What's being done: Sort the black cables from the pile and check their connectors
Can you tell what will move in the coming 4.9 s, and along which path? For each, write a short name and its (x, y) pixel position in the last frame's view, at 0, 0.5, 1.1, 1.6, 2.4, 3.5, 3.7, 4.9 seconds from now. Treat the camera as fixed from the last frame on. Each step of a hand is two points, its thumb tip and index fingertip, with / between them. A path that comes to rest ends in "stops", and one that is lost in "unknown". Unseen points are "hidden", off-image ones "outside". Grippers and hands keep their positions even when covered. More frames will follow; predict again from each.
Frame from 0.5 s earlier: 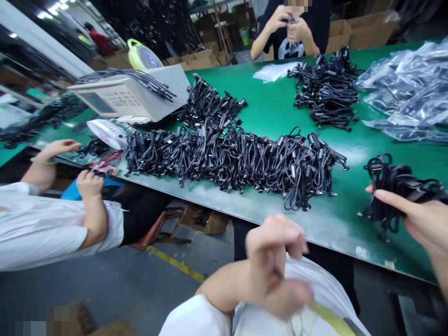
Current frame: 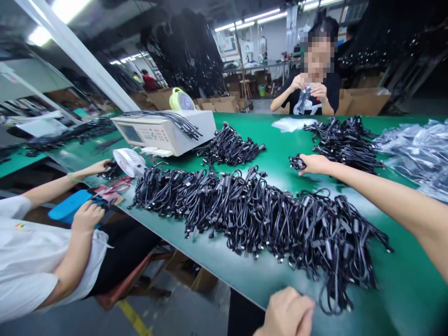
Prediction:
bunch of coiled black cables: (299, 163) (293, 145) (300, 153) stops
bunch of coiled black cables: hidden hidden hidden (403, 261) (384, 205) (361, 215) (425, 233) outside
left hand: (304, 308)/(311, 309) (305, 295)/(310, 299) outside (346, 306)/(352, 292) (345, 305)/(353, 296) (348, 307)/(356, 298) (351, 313)/(360, 304) outside/(349, 314)
right hand: (299, 172)/(302, 161) (293, 156)/(292, 141) (364, 245)/(380, 224) (398, 237)/(387, 235) (385, 209)/(392, 197) (362, 215)/(366, 212) (400, 233)/(398, 239) outside

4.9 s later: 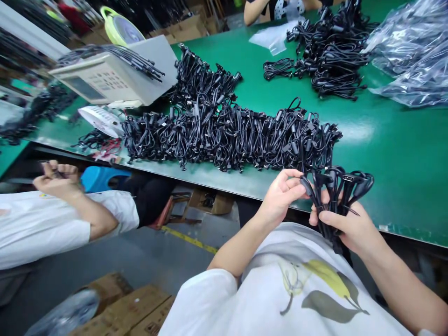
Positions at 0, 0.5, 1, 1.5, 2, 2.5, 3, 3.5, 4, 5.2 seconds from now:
bunch of coiled black cables: (335, 198) (330, 199) (330, 201) (328, 204) (357, 186) (367, 179) (354, 187) (324, 203) (320, 202) (315, 212)
left hand: (308, 188)/(300, 178) (309, 188)/(304, 176) (305, 187)/(311, 175) (309, 189)/(317, 177) (316, 211)/(313, 197) (322, 224)/(316, 222) (306, 217)/(305, 208) (329, 198)/(311, 187) (322, 195)/(316, 197) (324, 204)/(322, 187)
right hand: (317, 214)/(324, 205) (311, 212)/(319, 204) (313, 214)/(319, 207) (313, 210)/(317, 206) (327, 189)/(337, 191) (339, 183)/(350, 185) (330, 190)/(337, 189) (306, 212)/(311, 215) (305, 216)/(311, 218) (304, 211)/(302, 205)

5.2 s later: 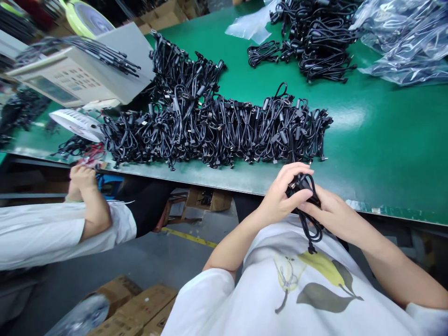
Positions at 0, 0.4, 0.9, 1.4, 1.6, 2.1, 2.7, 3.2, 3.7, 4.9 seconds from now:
bunch of coiled black cables: (307, 201) (301, 201) (329, 173) (328, 172) (325, 171) (334, 175) (333, 174) (338, 179) (340, 180) (364, 80)
left hand: (314, 193)/(313, 175) (309, 190)/(311, 175) (307, 211)/(307, 200) (318, 208)/(305, 198) (313, 205)/(307, 198) (317, 210)/(308, 201) (315, 219)/(319, 212) (326, 212)/(315, 207) (322, 211)/(317, 205) (281, 182)/(282, 183)
right hand: (296, 201)/(295, 195) (293, 209)/(292, 195) (313, 176)/(312, 171) (310, 175)/(310, 167) (310, 174)/(312, 164) (314, 187)/(316, 167) (326, 179)/(319, 165) (318, 182)/(322, 169) (319, 187)/(327, 169) (349, 84)/(339, 77)

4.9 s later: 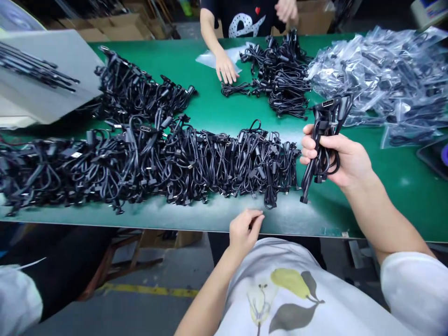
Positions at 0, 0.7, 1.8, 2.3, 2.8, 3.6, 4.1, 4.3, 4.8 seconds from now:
bunch of coiled black cables: (325, 138) (303, 151) (287, 170) (282, 69) hidden hidden hidden hidden hidden
single coiled black cable: hidden hidden hidden hidden hidden (297, 188) (277, 230) (273, 223) (272, 237)
left hand: (260, 216)/(261, 217) (266, 221)/(267, 214) (275, 224)/(272, 208) (245, 212)/(254, 212) (249, 215)/(253, 208) (261, 215)/(262, 201) (279, 232)/(277, 208) (280, 227)/(274, 212) (269, 221)/(271, 218)
right hand: (314, 140)/(306, 132) (290, 152)/(291, 148) (279, 166)/(277, 166) (277, 74)/(286, 49) unknown

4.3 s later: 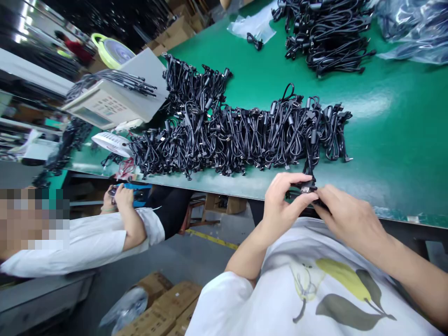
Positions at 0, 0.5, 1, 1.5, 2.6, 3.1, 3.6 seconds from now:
single coiled black cable: (307, 193) (305, 205) (304, 206) (313, 194) (303, 188) (304, 189) (361, 171)
left hand: (314, 195)/(307, 180) (301, 186)/(304, 188) (281, 175)/(301, 194) (298, 183)/(302, 180) (304, 192)/(302, 174) (291, 187)/(295, 171) (337, 223)/(331, 217)
right hand: (316, 202)/(310, 198) (319, 212)/(317, 206) (318, 212)/(316, 208) (317, 203)/(308, 187) (314, 199)/(304, 185) (311, 195)/(305, 198) (342, 171)/(341, 171)

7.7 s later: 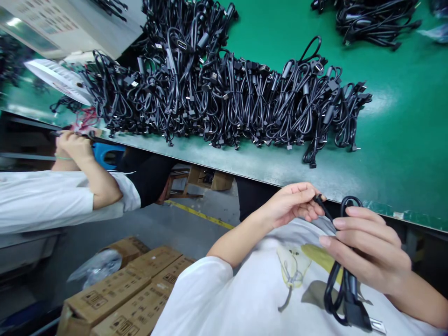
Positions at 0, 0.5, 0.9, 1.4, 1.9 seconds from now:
single coiled black cable: (346, 261) (379, 199) (376, 181) (317, 183) (334, 183)
left hand: (317, 190)/(321, 200) (319, 191)/(318, 190) (336, 207)/(326, 198) (340, 209)/(324, 160) (328, 207)/(328, 173)
right hand: (328, 231)/(323, 249) (350, 197)/(349, 200) (368, 178)/(362, 180) (316, 193)/(312, 187) (331, 179)/(328, 184)

